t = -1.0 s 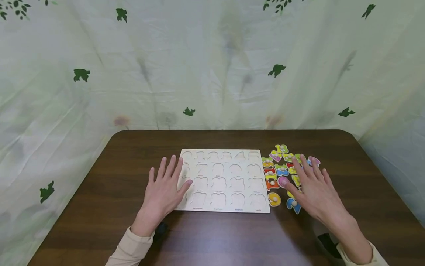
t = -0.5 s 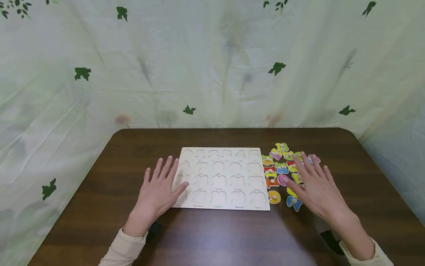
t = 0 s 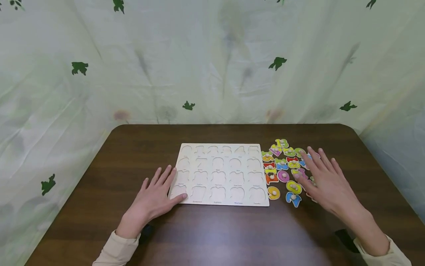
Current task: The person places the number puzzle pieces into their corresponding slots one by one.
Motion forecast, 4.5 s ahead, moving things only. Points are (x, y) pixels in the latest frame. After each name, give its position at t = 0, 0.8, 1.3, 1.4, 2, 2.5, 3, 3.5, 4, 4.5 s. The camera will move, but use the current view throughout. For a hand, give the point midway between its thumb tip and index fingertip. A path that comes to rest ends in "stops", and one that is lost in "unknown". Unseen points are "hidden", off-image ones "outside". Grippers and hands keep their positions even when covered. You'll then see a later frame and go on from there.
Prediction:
right hand: (292, 163) (296, 178) (301, 174) (303, 172) (307, 164) (291, 170) (279, 176) (277, 177) (278, 177) (274, 172)

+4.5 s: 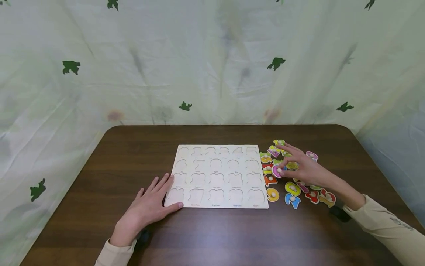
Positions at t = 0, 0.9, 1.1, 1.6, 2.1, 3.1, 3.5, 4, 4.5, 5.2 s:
pink number 0 puzzle piece: (278, 171) (245, 157) (235, 155) (209, 148) (193, 146) (182, 152) stops
right hand: (273, 173) (241, 160) (230, 157) (205, 150) (189, 147) (179, 152) (180, 150) (186, 145) (192, 145) (211, 147)

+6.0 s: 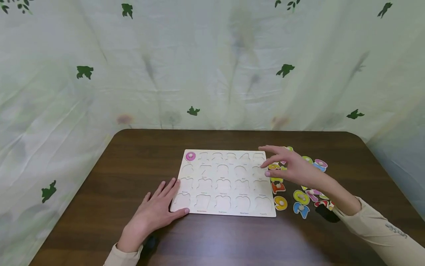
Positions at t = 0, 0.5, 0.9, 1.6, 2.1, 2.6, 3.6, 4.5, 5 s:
right hand: (257, 172) (277, 189) (289, 197) (292, 209) (292, 211) (298, 207) (325, 202) (331, 208) (331, 206)

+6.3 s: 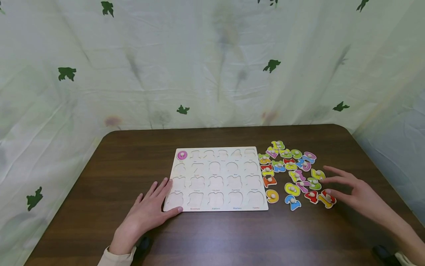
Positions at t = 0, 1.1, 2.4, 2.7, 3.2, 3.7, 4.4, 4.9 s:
orange number 1 puzzle piece: (270, 181) (270, 181) (268, 179) (258, 173) (230, 162) (207, 152) (195, 155) (194, 155)
right hand: (315, 188) (267, 179) (262, 178) (250, 172) (224, 161) (200, 152) (189, 155) (197, 149)

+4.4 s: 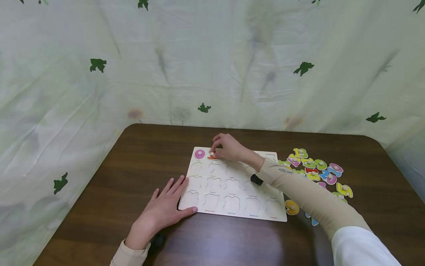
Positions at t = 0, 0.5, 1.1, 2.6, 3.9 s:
blue number 2 puzzle piece: (312, 219) (312, 219) (312, 219) (315, 216) (272, 176)
right hand: (207, 154) (215, 149) (246, 157) (306, 216) (266, 176)

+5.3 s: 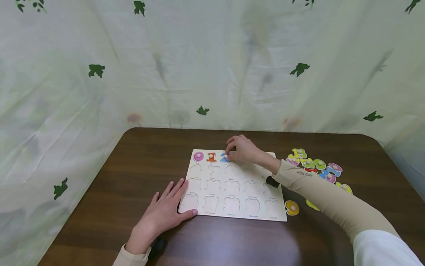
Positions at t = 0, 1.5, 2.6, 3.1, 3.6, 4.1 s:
green number 3 puzzle piece: hidden hidden (342, 197) (341, 195) (336, 191) (311, 175)
right hand: (220, 157) (284, 159) (334, 189) (334, 194) (330, 189) (303, 175)

